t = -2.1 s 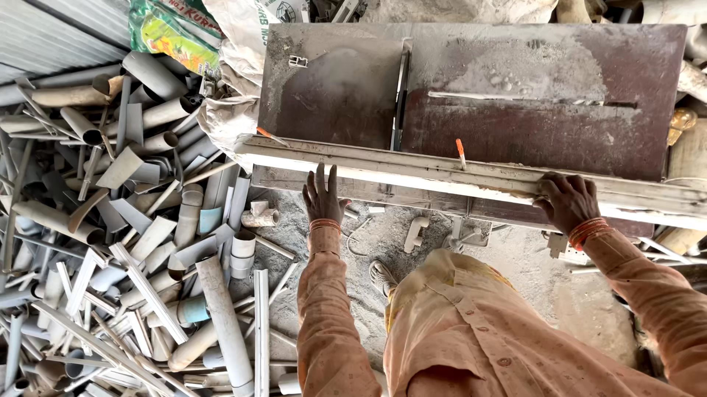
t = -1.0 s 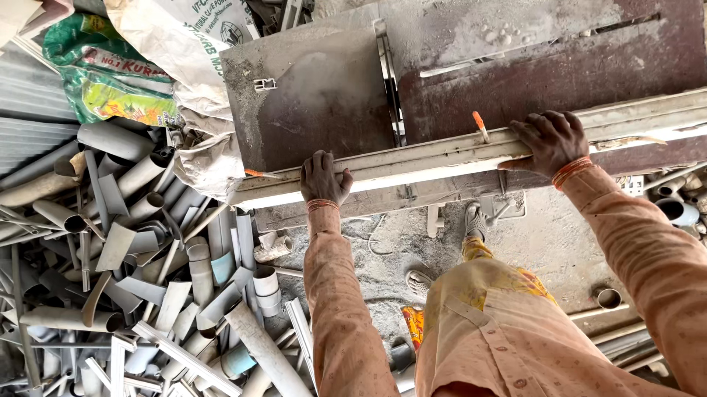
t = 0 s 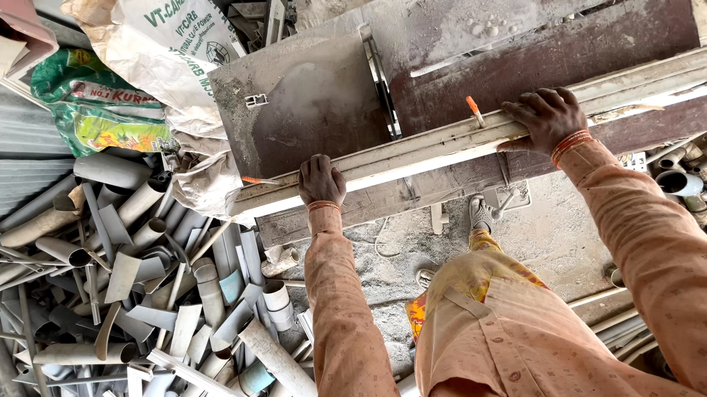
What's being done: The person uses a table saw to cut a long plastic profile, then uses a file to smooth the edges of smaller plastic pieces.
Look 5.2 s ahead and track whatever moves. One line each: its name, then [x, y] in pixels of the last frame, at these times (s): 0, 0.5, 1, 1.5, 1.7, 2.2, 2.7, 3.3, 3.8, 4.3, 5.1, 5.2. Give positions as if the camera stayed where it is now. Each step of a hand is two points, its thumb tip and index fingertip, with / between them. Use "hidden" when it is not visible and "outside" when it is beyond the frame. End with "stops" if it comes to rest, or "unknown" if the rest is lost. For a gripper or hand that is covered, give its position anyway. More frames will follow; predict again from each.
long white plastic profile: [477, 137] [486, 134] [488, 136] [490, 131] [490, 133] [491, 129] [483, 117] [488, 123] [488, 133] [489, 132] [491, 126] [491, 125]
left hand: [333, 168]/[327, 160] [336, 167]/[330, 151] [336, 168]/[331, 147] [335, 168]/[332, 147] [335, 167]/[331, 146] [332, 162]/[329, 147] [323, 144]/[320, 131] [324, 154]/[321, 137] [327, 155]/[328, 150] [329, 152]/[327, 151] stops
right hand: [502, 149]/[505, 104] [506, 150]/[505, 102] [505, 151]/[506, 102] [505, 149]/[506, 99] [504, 149]/[505, 98] [506, 145]/[507, 94] [505, 131]/[510, 89] [505, 140]/[509, 93] stops

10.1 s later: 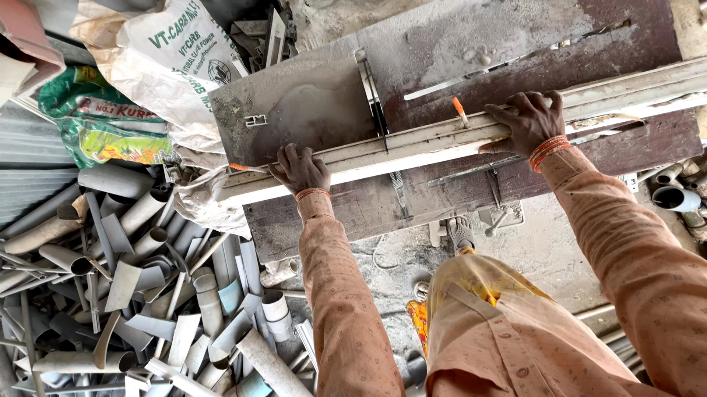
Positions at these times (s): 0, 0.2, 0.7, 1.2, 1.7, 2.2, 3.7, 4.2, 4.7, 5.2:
long white plastic profile: [471, 137] [466, 130] [469, 138] [469, 135] [470, 134] [472, 129] [480, 135] [480, 138] [481, 135] [482, 146]
left hand: [311, 158]/[307, 153] [309, 155]/[303, 150] [312, 158]/[307, 154] [312, 156]/[307, 152] [313, 156]/[308, 154] [313, 154]/[310, 155] [328, 161]/[305, 144] [354, 175]/[314, 143] [353, 175]/[323, 149] [348, 172]/[322, 146]
right hand: [482, 155]/[485, 107] [475, 148]/[481, 104] [481, 155]/[484, 107] [482, 153]/[485, 105] [484, 152]/[487, 104] [484, 145]/[487, 99] [494, 154]/[505, 105] stops

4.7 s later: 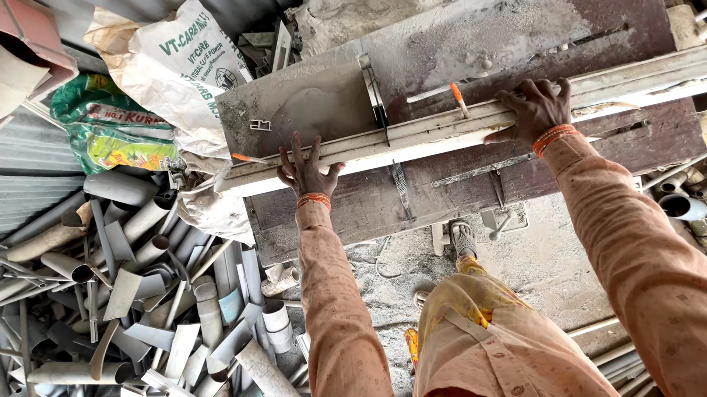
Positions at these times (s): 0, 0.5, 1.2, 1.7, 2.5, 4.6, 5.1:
long white plastic profile: [474, 127] [475, 138] [479, 117] [496, 121] [528, 112] hidden hidden
short white plastic profile piece with blue lettering: hidden hidden hidden hidden [305, 155] outside [341, 391]
left hand: [349, 165]/[320, 139] [345, 162]/[319, 136] [338, 161]/[310, 140] [339, 161]/[312, 135] [338, 159]/[311, 132] outside outside

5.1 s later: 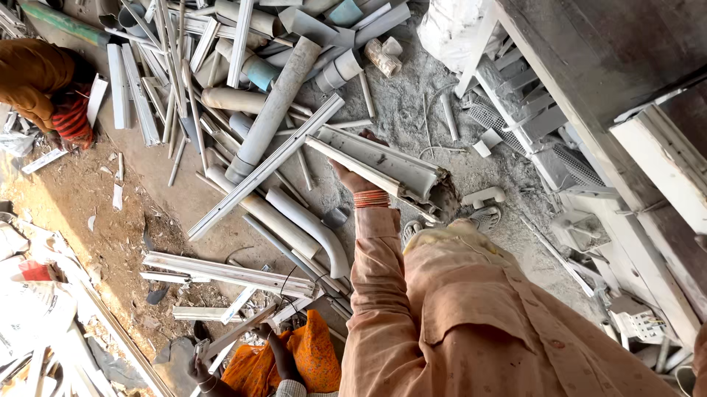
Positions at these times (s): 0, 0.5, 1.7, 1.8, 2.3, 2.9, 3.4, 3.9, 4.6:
long white plastic profile: hidden [686, 180] [617, 333] stops
short white plastic profile piece with blue lettering: [381, 171] [399, 178] [539, 8] [489, 43] [501, 53] [394, 158] [326, 231] [337, 221] [425, 248]
left hand: [326, 161]/[349, 134] [363, 152]/[396, 136] [316, 240]/[322, 234] [320, 237]/[326, 230] [334, 221]/[340, 214] [327, 206]/[364, 201] [221, 229]/[267, 197] [205, 229]/[250, 205] [410, 216]/[421, 207]

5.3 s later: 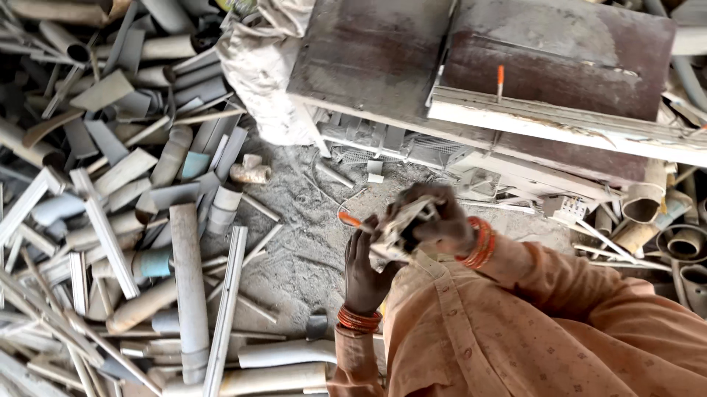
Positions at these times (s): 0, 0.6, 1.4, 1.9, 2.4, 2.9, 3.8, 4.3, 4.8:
long white plastic profile: [580, 127] [580, 127] [580, 127] outside outside [645, 131] [642, 109] [636, 93] [596, 86]
short white plastic profile piece with blue lettering: [402, 232] [341, 262] [613, 244] [650, 239] [691, 233] outside hidden hidden hidden
left hand: [404, 261]/[369, 227] [319, 255]/[310, 262] [444, 213]/[444, 208] [434, 192]/[432, 184] [458, 177]/[448, 163] [459, 127]/[475, 94] [454, 96]/[473, 79] [437, 111]/[456, 82] [439, 116]/[433, 82]
right hand: [418, 230]/[406, 204] [466, 229]/[471, 212] [606, 257]/[624, 229] [602, 150]/[618, 121] [596, 149]/[585, 122] [559, 134]/[552, 139] [572, 145]/[563, 120] [578, 134]/[584, 125] [543, 145]/[559, 121]

